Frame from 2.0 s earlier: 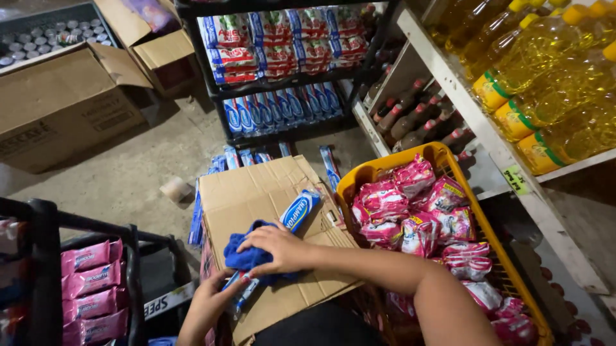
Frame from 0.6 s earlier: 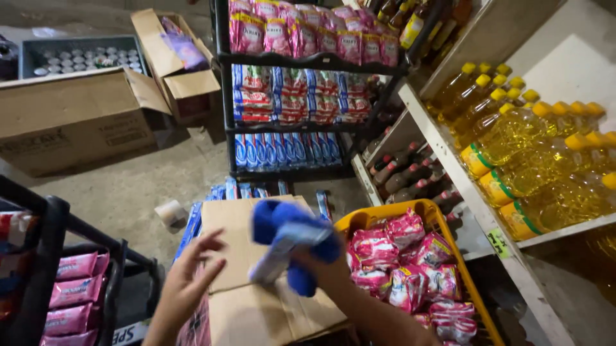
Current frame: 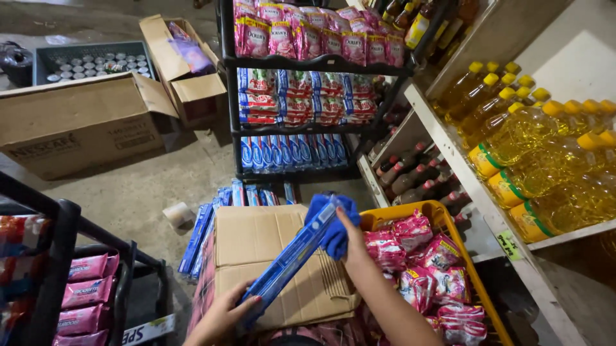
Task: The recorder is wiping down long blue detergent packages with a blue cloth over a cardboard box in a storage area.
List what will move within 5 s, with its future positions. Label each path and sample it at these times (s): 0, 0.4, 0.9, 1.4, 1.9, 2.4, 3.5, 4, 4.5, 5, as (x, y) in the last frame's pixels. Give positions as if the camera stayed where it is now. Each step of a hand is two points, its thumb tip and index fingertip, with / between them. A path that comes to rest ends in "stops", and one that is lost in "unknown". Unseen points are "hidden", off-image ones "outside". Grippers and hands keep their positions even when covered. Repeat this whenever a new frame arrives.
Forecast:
long blue Champion detergent package: (292, 259) (281, 269) (280, 270) (272, 278) (276, 273) (273, 269) (272, 274) (248, 305) (274, 270) (279, 264)
blue cloth: (333, 224) (355, 207) (258, 279) (317, 215) (274, 259) (311, 212) (315, 225) (303, 258) (327, 221) (319, 222)
left hand: (258, 300)/(261, 282) (252, 304)/(255, 295) (247, 314)/(249, 299) (247, 311)/(249, 303) (255, 318)/(252, 294) (255, 315)/(253, 298) (254, 314)/(252, 302) (246, 306)/(252, 300) (246, 304)/(250, 306) (237, 295)/(245, 305)
right hand: (341, 210)/(332, 211) (365, 199)/(362, 198) (264, 309)/(251, 286) (302, 219)/(306, 209) (256, 285)/(249, 268) (290, 224)/(294, 214) (287, 230)/(292, 221) (273, 310)/(274, 293) (302, 237)/(303, 228) (313, 214)/(319, 207)

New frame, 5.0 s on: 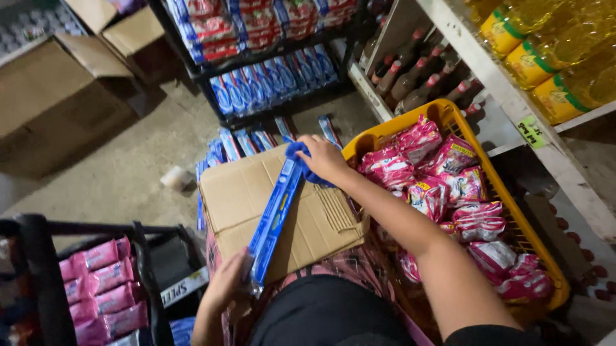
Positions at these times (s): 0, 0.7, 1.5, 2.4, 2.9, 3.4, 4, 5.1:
long blue Champion detergent package: (276, 215) (266, 231) (267, 236) (269, 213) (263, 217) (267, 222) (262, 235) (261, 237)
blue cloth: (307, 163) (297, 186) (295, 198) (313, 167) (303, 193) (311, 181) (300, 193) (299, 199)
left hand: (243, 253)/(255, 258) (240, 247)/(256, 247) (243, 270)/(256, 254) (247, 274)/(252, 249) (248, 272)/(255, 244) (255, 278)/(255, 248) (252, 276)/(254, 247) (254, 268)/(253, 248)
right hand: (298, 157)/(303, 148) (264, 219)/(259, 213) (265, 245)/(257, 230) (286, 157)/(287, 150) (261, 238)/(258, 230) (272, 181)/(270, 172) (262, 230)/(256, 225) (262, 231)/(256, 225)

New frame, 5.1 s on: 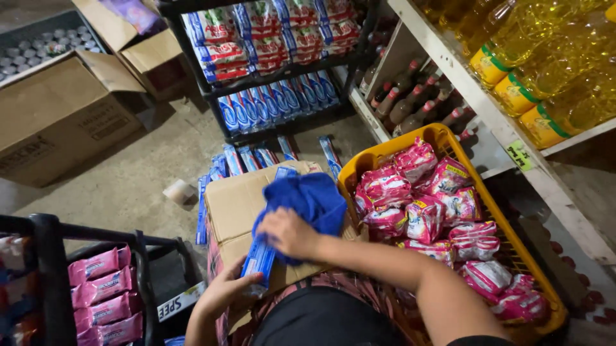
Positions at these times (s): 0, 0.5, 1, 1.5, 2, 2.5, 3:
long blue Champion detergent package: (265, 245) (271, 226) (270, 234) (280, 226) (257, 228) (282, 233) (286, 216)
blue cloth: (306, 207) (314, 191) (298, 204) (315, 185) (305, 226) (309, 235) (309, 235)
left hand: (258, 276)/(256, 256) (257, 269)/(259, 254) (271, 280)/(257, 254) (271, 282)/(259, 255) (248, 276)/(239, 258) (288, 307)/(299, 291) (264, 277)/(249, 250)
right hand: (267, 239)/(262, 232) (286, 178)/(286, 171) (259, 253)/(254, 243) (280, 176)/(283, 168) (288, 230)/(284, 234) (289, 219)/(282, 218) (303, 205)/(293, 201)

